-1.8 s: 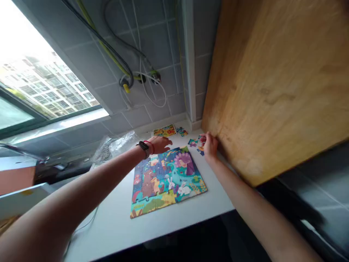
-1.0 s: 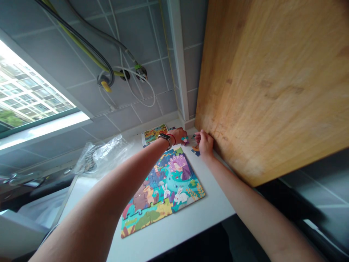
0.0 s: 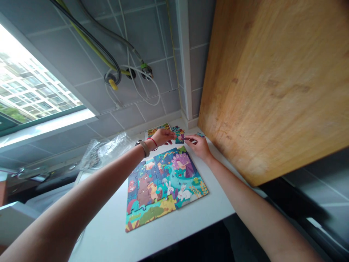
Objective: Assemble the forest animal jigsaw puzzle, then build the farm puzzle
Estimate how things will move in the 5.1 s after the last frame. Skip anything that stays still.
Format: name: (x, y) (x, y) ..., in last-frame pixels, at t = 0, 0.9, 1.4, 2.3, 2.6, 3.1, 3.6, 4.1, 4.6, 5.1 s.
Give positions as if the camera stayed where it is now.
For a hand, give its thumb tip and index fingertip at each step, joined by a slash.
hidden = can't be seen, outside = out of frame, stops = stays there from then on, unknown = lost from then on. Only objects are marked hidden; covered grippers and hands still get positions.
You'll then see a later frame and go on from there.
purple and teal flower puzzle piece: (179, 137) (175, 146) (170, 154) (166, 200) (167, 201) (168, 200) (172, 200) (171, 201) (173, 197) (173, 199)
left hand: (180, 137)/(176, 138) (172, 152)/(174, 140) (166, 160)/(169, 149) (158, 212)/(166, 196) (158, 213)/(165, 197) (162, 222)/(170, 204) (164, 225)/(173, 208) (165, 218)/(173, 207) (165, 214)/(172, 209) (162, 217)/(174, 208)
right hand: (184, 140)/(183, 139) (179, 147)/(178, 146) (175, 154)/(174, 152) (179, 149)/(179, 151) stops

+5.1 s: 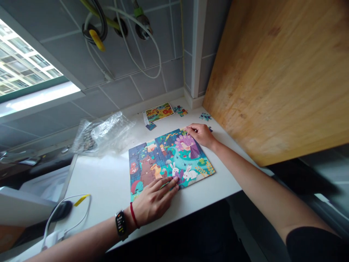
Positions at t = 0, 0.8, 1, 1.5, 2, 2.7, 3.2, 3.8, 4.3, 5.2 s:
teal leaf corner puzzle piece: (206, 116) (206, 116) (206, 116) (206, 116) (206, 116) (207, 116) (207, 115) (193, 116) (189, 127) (187, 127)
left hand: (168, 196)/(180, 187) (174, 201)/(180, 187) (172, 198)/(179, 187) (175, 198)/(179, 187) (178, 190)/(178, 188) (127, 153)/(132, 153) (123, 152)/(130, 152) stops
right hand: (184, 128)/(185, 134) (184, 129)/(186, 135) (183, 128)/(185, 133) (184, 128)/(185, 133) (184, 128)/(185, 133) (201, 118)/(201, 114) (202, 121)/(199, 115) (187, 119)/(184, 117) (180, 130)/(184, 127) (176, 128)/(182, 126)

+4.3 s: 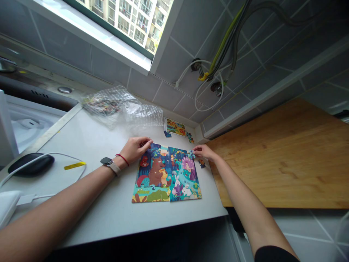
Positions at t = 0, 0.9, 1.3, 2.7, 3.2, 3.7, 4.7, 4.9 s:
teal leaf corner puzzle piece: (192, 154) (192, 154) (170, 175) (138, 195) stops
left hand: (153, 142)/(153, 145) (153, 142)/(153, 145) (152, 142)/(152, 145) (151, 142)/(152, 145) (151, 142)/(152, 145) (151, 142)/(152, 145) (143, 131)/(149, 137) (146, 133)/(151, 139)
right hand: (190, 153)/(192, 152) (190, 150)/(192, 151) (166, 174)/(164, 175) (140, 202)/(137, 189) (143, 202)/(137, 190) (141, 202)/(137, 189) stops

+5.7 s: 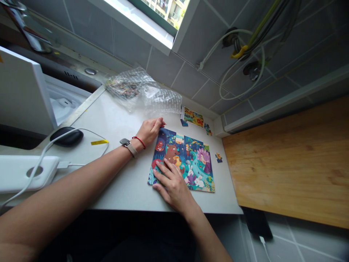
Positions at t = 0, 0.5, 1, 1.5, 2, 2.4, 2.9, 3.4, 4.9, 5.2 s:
dark blue corner puzzle piece: (184, 123) (184, 123) (184, 123) (184, 123) (184, 123) (184, 123) (184, 123) (209, 141) hidden hidden
left hand: (163, 117)/(166, 126) (165, 121)/(166, 129) (165, 120)/(164, 127) (169, 122)/(164, 129) (171, 125)/(164, 129) (186, 127)/(195, 125) (185, 126)/(189, 125) (210, 145)/(207, 141) (217, 156)/(218, 150) (218, 161)/(220, 160)
right hand: (154, 186)/(151, 171) (173, 172)/(169, 166) (218, 143)/(215, 141) (204, 128)/(205, 124) (211, 136)/(210, 133) (217, 143)/(213, 142) (216, 143)/(213, 142) (214, 143)/(213, 139) (250, 144)/(234, 144) (255, 147)/(235, 145)

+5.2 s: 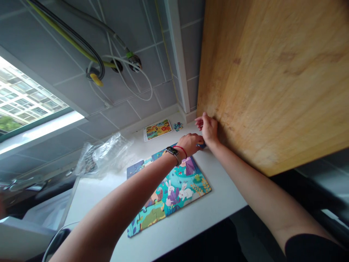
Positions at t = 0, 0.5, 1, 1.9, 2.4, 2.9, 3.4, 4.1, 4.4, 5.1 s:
blue and orange puzzle piece: (202, 146) (201, 145) (202, 145) (180, 131) (155, 159) (137, 159) (136, 161) (140, 164) stops
left hand: (201, 149)/(203, 144) (199, 149)/(201, 143) (199, 149)/(201, 144) (178, 133)/(178, 133) (156, 161)/(155, 160) (136, 159)/(139, 157) (137, 162)/(140, 162) (141, 163)/(143, 163) (141, 163)/(144, 163) (125, 162)/(139, 162)
right hand: (206, 110)/(196, 122) (204, 111)/(196, 122) (204, 110)/(196, 122) (185, 120)/(182, 133) (166, 161)/(164, 152) (175, 140)/(175, 135) (175, 140)/(176, 134) (160, 154)/(158, 153) (150, 163)/(148, 162) (151, 164)/(148, 165)

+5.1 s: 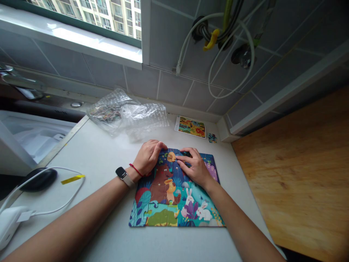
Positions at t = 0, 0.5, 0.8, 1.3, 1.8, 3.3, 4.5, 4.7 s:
left hand: (162, 142)/(168, 149) (167, 147)/(169, 156) (165, 145)/(169, 151) (163, 144)/(168, 151) (157, 139)/(165, 149) (158, 139)/(164, 150) (154, 138)/(164, 149) (154, 138)/(164, 149)
right hand: (179, 160)/(174, 158) (180, 159)/(176, 154) (178, 162)/(174, 156) (208, 145)/(205, 141) (209, 145)/(209, 145) (211, 144)/(214, 139) (209, 144)/(215, 136) (213, 143)/(220, 135)

